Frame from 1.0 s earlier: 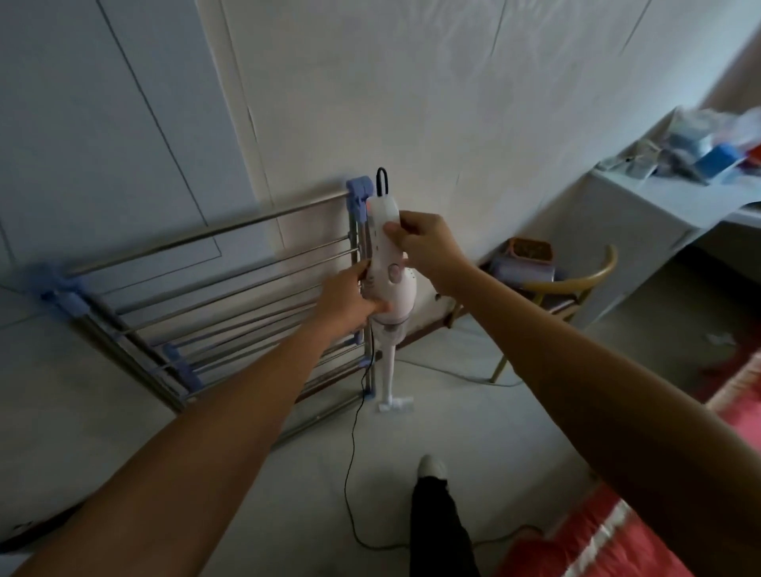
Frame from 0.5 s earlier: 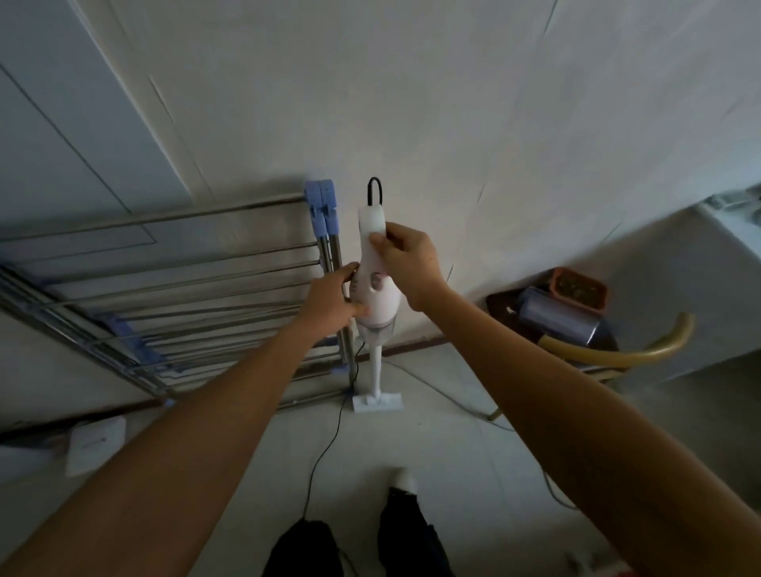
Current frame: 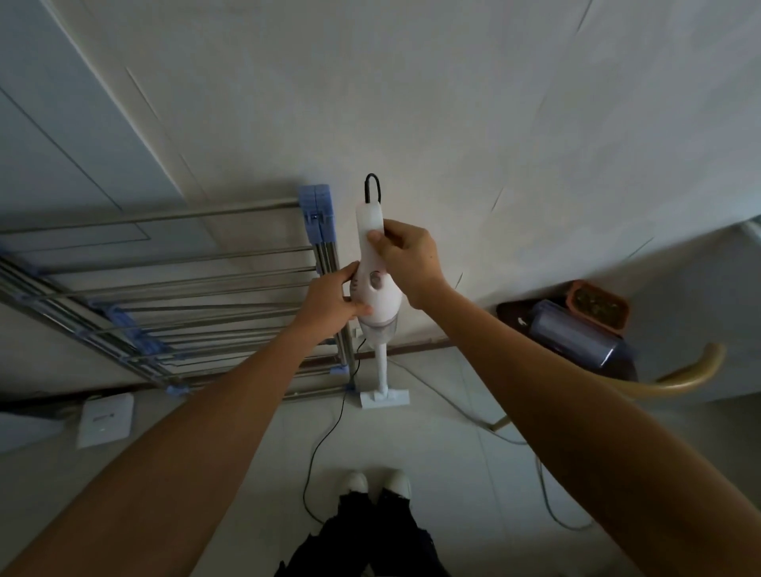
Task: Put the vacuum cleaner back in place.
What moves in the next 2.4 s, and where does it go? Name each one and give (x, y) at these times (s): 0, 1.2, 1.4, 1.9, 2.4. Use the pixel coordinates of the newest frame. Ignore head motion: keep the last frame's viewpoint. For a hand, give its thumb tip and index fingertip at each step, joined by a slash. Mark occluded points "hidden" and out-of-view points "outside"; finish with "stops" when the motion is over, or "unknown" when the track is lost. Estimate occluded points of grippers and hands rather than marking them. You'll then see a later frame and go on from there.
white stick vacuum cleaner: (378, 302) (395, 258) (398, 258) (412, 259) (423, 258)
left hand: (371, 309)/(363, 267) (389, 267)/(373, 243) (392, 266)/(371, 241) (398, 265)/(374, 234) (394, 258)/(383, 227)
right hand: (373, 233)/(371, 239) (391, 207)/(397, 211) (389, 204)/(393, 210) (394, 213)/(406, 209) (419, 218)/(431, 201)

